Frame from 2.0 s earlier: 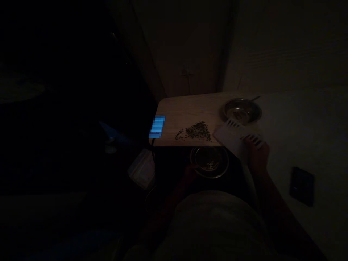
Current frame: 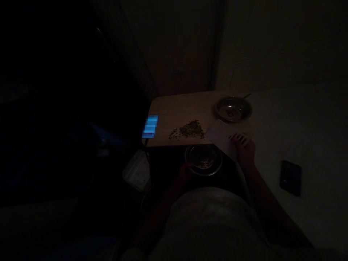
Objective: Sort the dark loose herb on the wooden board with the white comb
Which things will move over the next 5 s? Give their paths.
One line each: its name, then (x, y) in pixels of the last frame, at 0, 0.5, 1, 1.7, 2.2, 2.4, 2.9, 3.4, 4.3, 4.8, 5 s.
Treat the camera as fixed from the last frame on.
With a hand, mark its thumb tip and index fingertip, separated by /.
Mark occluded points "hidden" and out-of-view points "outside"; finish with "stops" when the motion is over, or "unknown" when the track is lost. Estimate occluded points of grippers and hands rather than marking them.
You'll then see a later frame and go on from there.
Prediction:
white plastic comb: (227, 138) (240, 132) (231, 137) (227, 138) (226, 138) (227, 139) (227, 138) (226, 138) (230, 137) (230, 137) (228, 136)
left hand: (193, 166)/(191, 162) (194, 168)/(191, 162) (193, 169)/(190, 163) (193, 170)/(189, 164) (192, 167)/(189, 163) (192, 165)/(190, 161) (190, 160)/(192, 158) (192, 165)/(191, 161) (193, 166)/(191, 162) (193, 167)/(189, 163) (193, 170)/(188, 164)
right hand: (234, 138)/(234, 139) (248, 134)/(249, 135) (237, 136)/(238, 138) (232, 138)/(234, 139) (230, 139)/(233, 140) (230, 138)/(233, 140) stops

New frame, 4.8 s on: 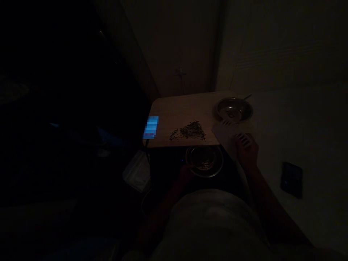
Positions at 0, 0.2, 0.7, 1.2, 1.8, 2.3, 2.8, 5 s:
white plastic comb: (231, 138) (229, 137) (223, 136) (225, 133) (210, 137) (208, 134) (206, 134) (194, 137)
empty-looking round steel bowl: (204, 160) (204, 160) (204, 161) (204, 160) (204, 160) (204, 160) (204, 160) (192, 160)
left hand: (193, 169)/(189, 164) (194, 171)/(189, 166) (193, 168)/(190, 164) (193, 170)/(189, 164) (194, 169)/(191, 164) (190, 162)/(191, 161) (194, 169)/(190, 165) (182, 168)/(181, 163)
right hand: (235, 138)/(237, 139) (234, 138)/(236, 139) (229, 139)/(229, 139) (233, 135)/(236, 132) (219, 136)/(220, 133) (216, 134)/(217, 131) (214, 133)/(215, 130) (199, 133)/(202, 132)

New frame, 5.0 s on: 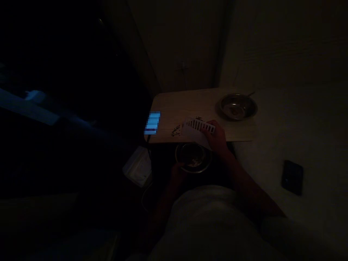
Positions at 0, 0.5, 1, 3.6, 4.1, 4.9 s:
white plastic comb: (197, 133) (197, 132) (196, 134) (224, 126) (241, 127) (239, 131)
empty-looking round steel bowl: (194, 156) (187, 156) hidden (185, 157) (194, 157) (204, 159)
left hand: (184, 164)/(183, 159) (177, 165)/(176, 159) unknown
right hand: (202, 129)/(205, 128) (202, 130)/(205, 129) (201, 132)/(203, 131) (232, 126)/(237, 125) (252, 125)/(256, 126) (248, 133)/(251, 131)

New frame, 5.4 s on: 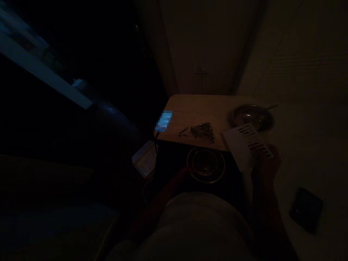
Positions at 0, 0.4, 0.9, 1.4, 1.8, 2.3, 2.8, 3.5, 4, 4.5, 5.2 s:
white plastic comb: (245, 145) (245, 145) (240, 145) (236, 152) (236, 152) (237, 150) (237, 151) (239, 148) (239, 147) (240, 148) (240, 150)
left hand: (195, 172)/(199, 167) (195, 172)/(198, 167) (195, 172)/(198, 166) (195, 160)/(200, 160) (195, 159)/(199, 159) (195, 160)/(199, 159) (195, 161)/(200, 160) (194, 172)/(198, 167) (194, 172)/(198, 169) (196, 165)/(200, 164) unknown
right hand: (256, 148)/(260, 148) (254, 149)/(259, 148) (248, 146)/(251, 148) (243, 150)/(245, 153) (242, 149)/(245, 152) (244, 148)/(246, 151) (243, 149)/(246, 152) (246, 149)/(249, 149) stops

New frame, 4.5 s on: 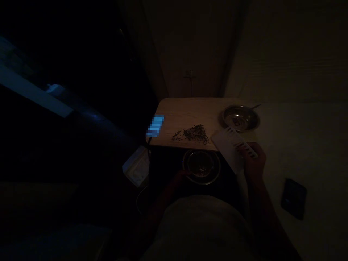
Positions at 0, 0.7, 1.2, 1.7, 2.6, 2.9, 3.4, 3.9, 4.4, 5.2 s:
white plastic comb: (233, 147) (233, 149) (231, 151) (229, 150) (229, 152) (228, 152) (230, 151) (230, 150) (228, 151) (226, 150)
right hand: (240, 147)/(242, 149) (239, 148)/(243, 150) (237, 149)/(241, 150) (235, 148)/(238, 149) (234, 151)/(237, 151) (233, 152)/(237, 152) (236, 149)/(239, 150) (235, 149)/(238, 150) (234, 150)/(237, 150) (231, 150)/(234, 150)

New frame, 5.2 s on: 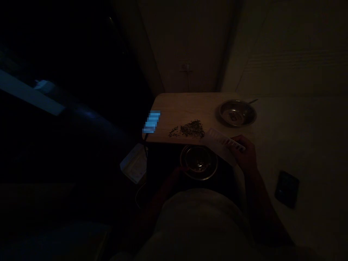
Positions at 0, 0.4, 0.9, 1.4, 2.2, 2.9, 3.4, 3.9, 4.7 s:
white plastic comb: (222, 145) (221, 144) (234, 137) (262, 134) (218, 134) (214, 112) (211, 125) (206, 124) (206, 124)
left hand: (190, 169)/(192, 160) (189, 160)/(192, 157) (188, 167)/(190, 165) (186, 168)/(184, 165) (189, 166)/(188, 163) (187, 158)/(191, 158) (190, 161)/(192, 160) unknown
right hand: (227, 144)/(230, 145) (226, 144)/(228, 144) (243, 137)/(249, 139) (277, 135)/(276, 136) (224, 134)/(228, 139) (219, 110)/(222, 107) (215, 126)/(212, 115) (208, 123)/(207, 113) (209, 122)/(208, 112)

